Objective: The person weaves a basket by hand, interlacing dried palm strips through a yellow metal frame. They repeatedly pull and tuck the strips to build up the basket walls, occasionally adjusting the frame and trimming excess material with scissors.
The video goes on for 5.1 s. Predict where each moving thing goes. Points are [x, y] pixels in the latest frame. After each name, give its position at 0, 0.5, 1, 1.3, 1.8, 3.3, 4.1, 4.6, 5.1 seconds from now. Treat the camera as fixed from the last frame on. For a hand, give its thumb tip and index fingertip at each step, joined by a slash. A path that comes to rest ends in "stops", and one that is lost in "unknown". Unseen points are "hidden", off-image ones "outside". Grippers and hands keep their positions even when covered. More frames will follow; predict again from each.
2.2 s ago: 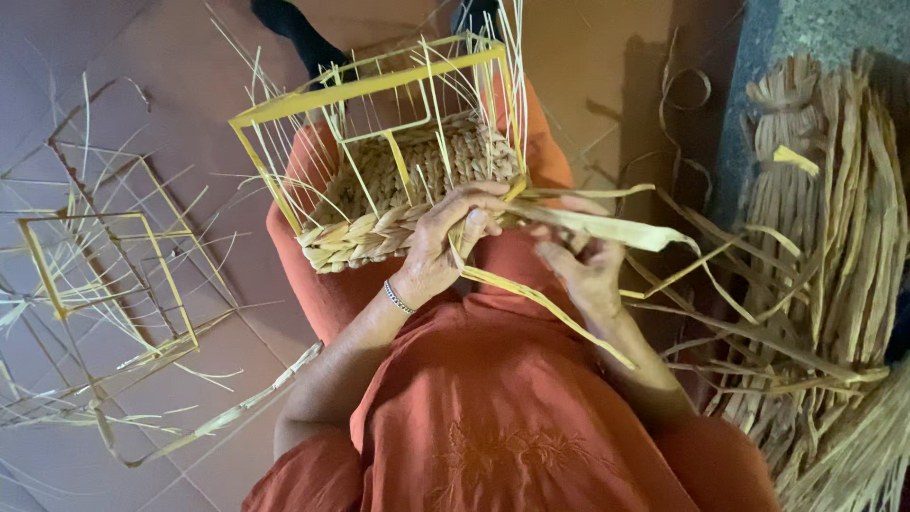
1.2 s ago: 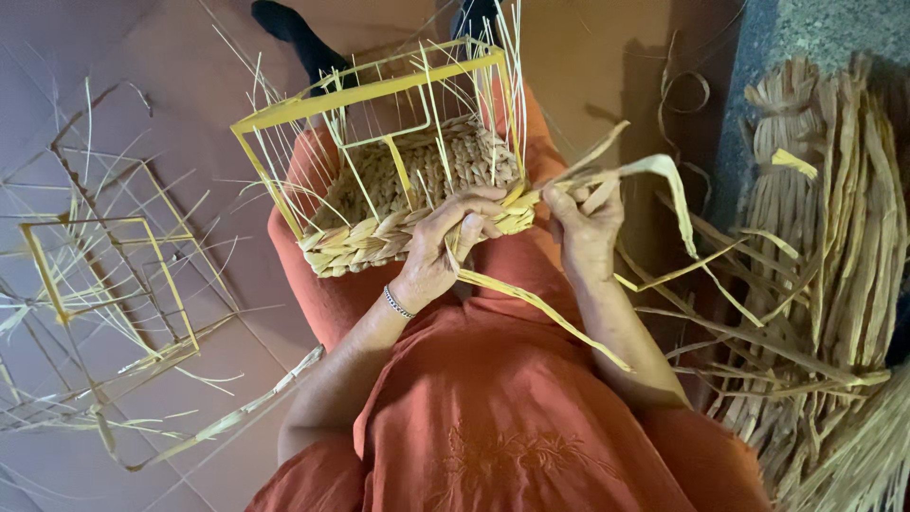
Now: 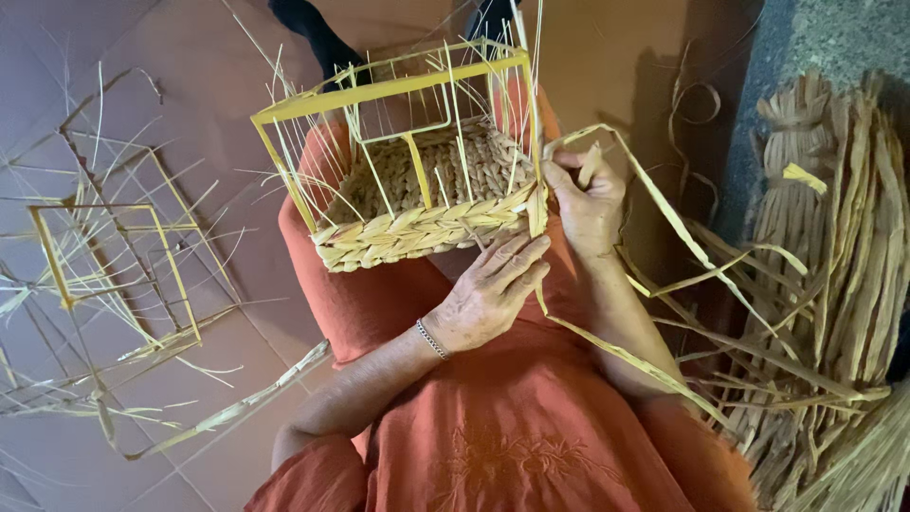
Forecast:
pale dried palm strip: [661, 203] [652, 219] [653, 239] [639, 204] [498, 147] [348, 220] [314, 231] [279, 271] [291, 279]
yellowish dried palm strip: [597, 341] [576, 341] [576, 341] [576, 341] [576, 341] [576, 341] [685, 237] [589, 273] [296, 151]
left hand: [523, 290]/[542, 263] [514, 201]/[521, 179] [519, 166]/[512, 119] [509, 182]/[489, 126] [481, 225]/[492, 179] [488, 249]/[492, 229] [494, 181]/[490, 193] [504, 221]/[511, 210] [429, 210]/[416, 178]
right hand: [549, 167]/[555, 163] [537, 175]/[532, 171] [542, 170]/[528, 165] [578, 165]/[560, 164] [542, 183]/[546, 171] [559, 192]/[552, 175] [550, 185]/[545, 173] [528, 181]/[527, 170] [522, 207]/[514, 190]

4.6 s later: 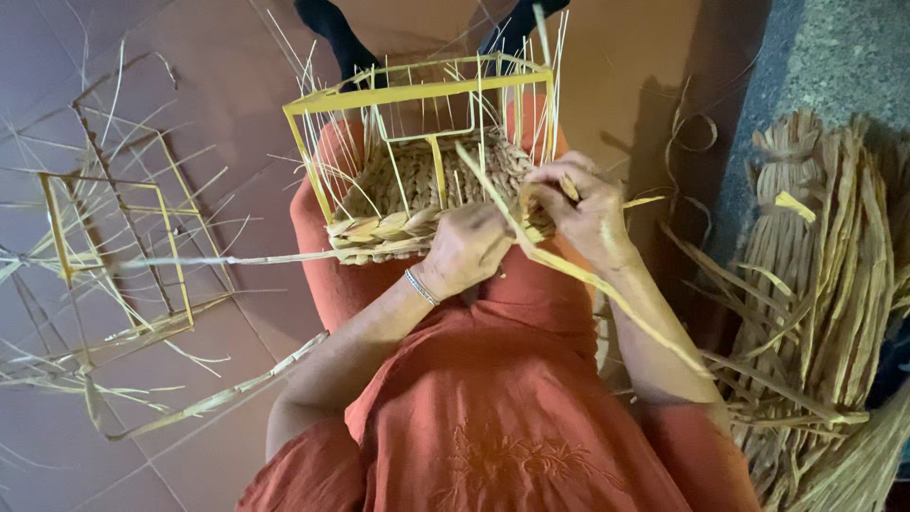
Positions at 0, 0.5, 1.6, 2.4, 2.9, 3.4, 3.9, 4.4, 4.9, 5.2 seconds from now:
pale dried palm strip: [284, 257] [296, 266] [316, 283] [378, 192] [362, 187] [317, 228] [318, 261] [332, 253] stops
yellowish dried palm strip: [590, 280] [316, 138] [350, 222] [327, 227] [310, 231] [453, 232] [329, 307] [341, 299] [341, 299] [464, 239]
left hand: [509, 227]/[516, 216] [436, 210]/[427, 177] [430, 255]/[425, 233] [473, 221]/[482, 193] [465, 185]/[482, 186] [438, 205]/[428, 172] [442, 225]/[436, 199] [410, 238]/[427, 225] [99, 274]/[75, 262] [454, 216]/[452, 206]
right hand: [534, 189]/[535, 178] [528, 214]/[521, 197] [546, 206]/[555, 188] [525, 200]/[525, 180] [521, 194]/[517, 179] [527, 209]/[512, 191] [539, 228]/[551, 161] [510, 260]/[507, 200] [501, 199]/[505, 177] [516, 208]/[518, 201]

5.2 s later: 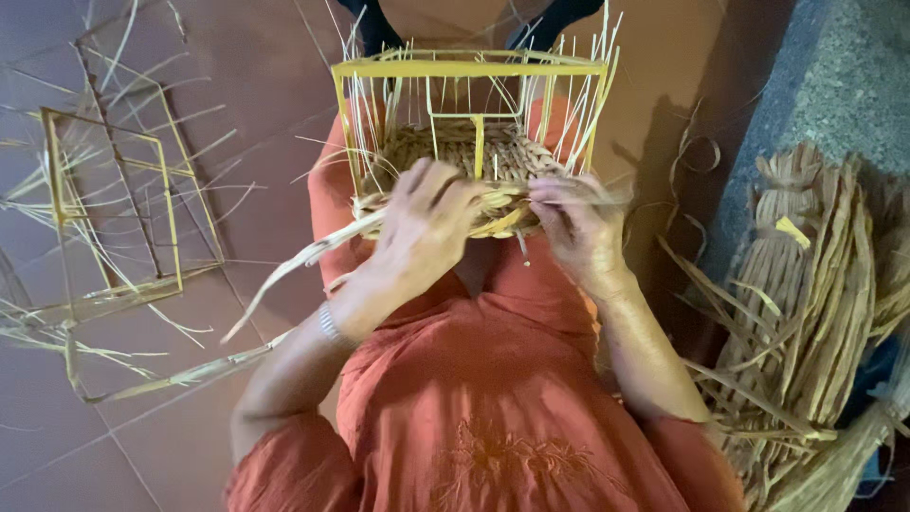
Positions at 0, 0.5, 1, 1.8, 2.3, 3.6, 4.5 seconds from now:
woven basket with yellow metal frame: [472, 145] [470, 146] [471, 144] [471, 145] [473, 144] [470, 143] [434, 141]
pale dried palm strip: [363, 228] [363, 229] [370, 224] [327, 246] [366, 225] [425, 238] [390, 243]
yellowish dried palm strip: [483, 228] [375, 266] [375, 269] [460, 184] [437, 91] [439, 199] [401, 196]
left hand: [475, 204]/[476, 193] [515, 204]/[517, 180] [497, 223]/[501, 202] [430, 195]/[433, 184] [493, 190]/[485, 184] [413, 206]/[394, 200] [363, 196]/[341, 194]
right hand: [533, 204]/[536, 197] [538, 212]/[541, 208] [527, 178]/[539, 161] [514, 200]/[511, 185] [528, 189]/[527, 176] [498, 186]/[503, 174] [783, 290]/[790, 294]

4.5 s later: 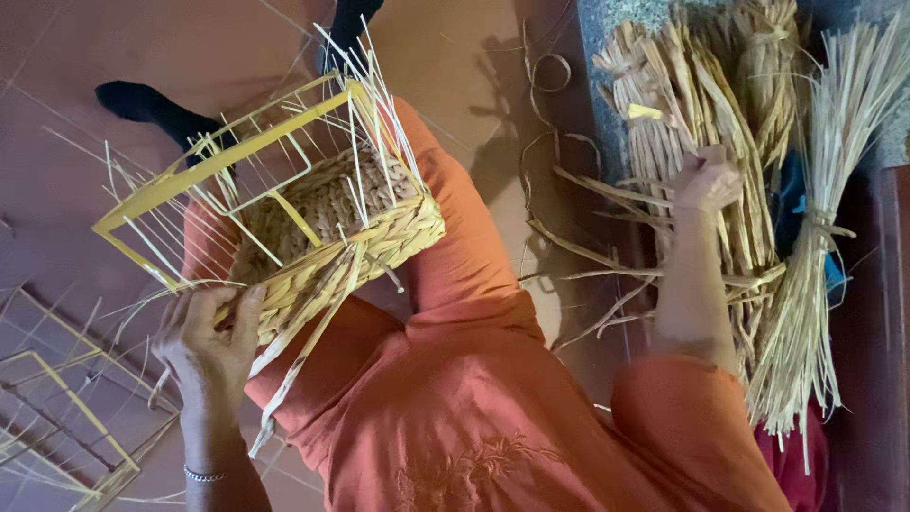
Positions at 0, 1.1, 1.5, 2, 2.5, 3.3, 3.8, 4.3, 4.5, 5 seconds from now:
woven basket with yellow metal frame: [291, 206] [325, 194] [324, 194] [326, 193] [329, 194] [318, 199] [333, 189] stops
pale dried palm strip: [306, 313] [306, 313] [281, 351] [293, 345] [291, 350] hidden hidden hidden hidden hidden
yellowish dried palm strip: [291, 273] [260, 293] [242, 327] [248, 328] [242, 330] hidden hidden hidden hidden hidden
long dried palm strip: [690, 135] [217, 432] [171, 369] [173, 348] [160, 352] [138, 390] [186, 376] [213, 390] stops
left hand: [257, 292]/[234, 303] outside [342, 277]/[334, 267] [376, 241]/[363, 232] [376, 235]/[365, 229] [278, 303]/[268, 293] [350, 239]/[348, 221] [352, 199]/[343, 161] [358, 205]/[349, 176] [347, 202]/[341, 180]
right hand: [690, 152]/[697, 153] [431, 219]/[420, 203] [396, 216]/[388, 200] [411, 236]/[406, 232] [394, 210]/[392, 204] [381, 251]/[359, 229] [382, 192]/[379, 178] [354, 227]/[368, 208] [355, 236]/[368, 220] [372, 205]/[338, 167]

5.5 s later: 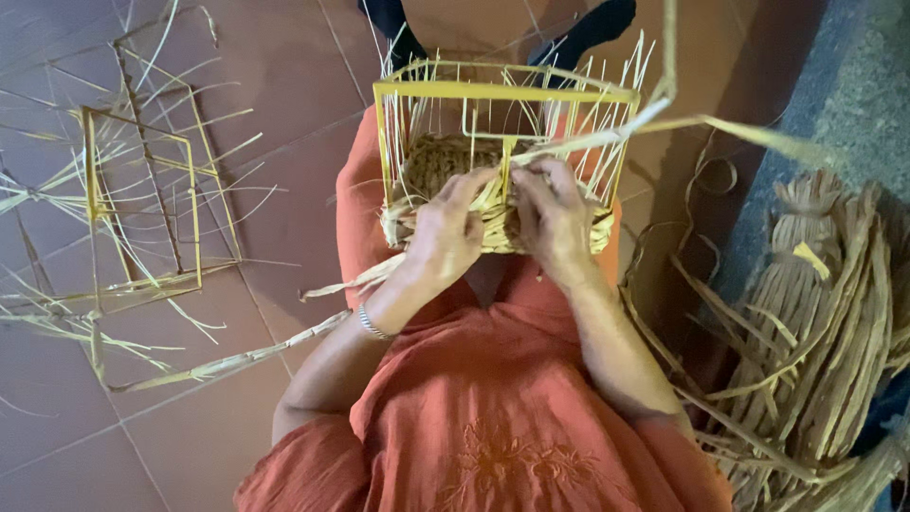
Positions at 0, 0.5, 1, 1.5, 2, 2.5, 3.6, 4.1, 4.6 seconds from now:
woven basket with yellow metal frame: [500, 156] [501, 159] [495, 163] [489, 162] [492, 163] [515, 161] [522, 156] stops
long dried palm strip: [363, 279] [435, 247] [415, 255] [412, 261] [358, 251] [305, 253] [263, 240] [269, 252] [277, 264]
left hand: [473, 213]/[485, 164] [446, 194]/[444, 192] [398, 210]/[402, 201] [347, 248]/[344, 238] [275, 247]/[288, 247] [297, 238]/[341, 244] [444, 273]/[450, 269] [462, 189]/[463, 187] [484, 187]/[477, 177]
right hand: [525, 185]/[517, 167] [615, 210]/[620, 205] [606, 218]/[607, 219] [605, 219]/[606, 216] [604, 212]/[593, 213] [605, 207]/[614, 203] [507, 206]/[512, 197] [518, 205]/[524, 193] [515, 205]/[518, 191]

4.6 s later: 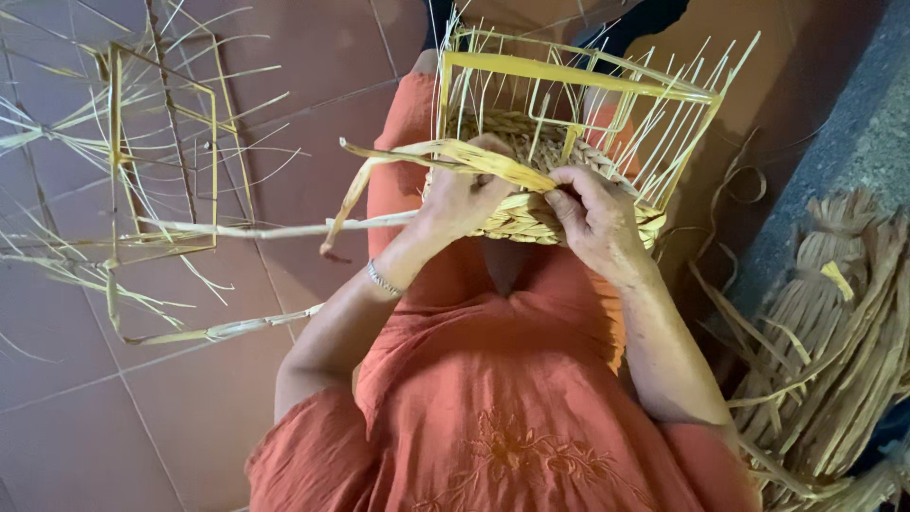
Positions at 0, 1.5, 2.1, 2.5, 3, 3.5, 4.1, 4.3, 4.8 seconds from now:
long dried palm strip: [299, 230] [314, 231] [358, 230] [340, 180] [427, 87] [406, 139] [365, 177] [343, 214] [376, 180]
left hand: [516, 173]/[510, 162] [426, 192]/[416, 173] [444, 223]/[457, 206] [446, 215]/[464, 197] [504, 158]/[512, 152] [502, 247]/[501, 227] [450, 197]/[447, 182] [446, 203]/[438, 196] [442, 225]/[422, 210]
right hand: [546, 195]/[550, 181] [529, 176]/[544, 160] [520, 203]/[512, 180] [514, 190]/[519, 182] [529, 190]/[531, 176] [510, 178]/[513, 171] [507, 178]/[513, 183] [515, 173]/[521, 178] [510, 164]/[522, 165]

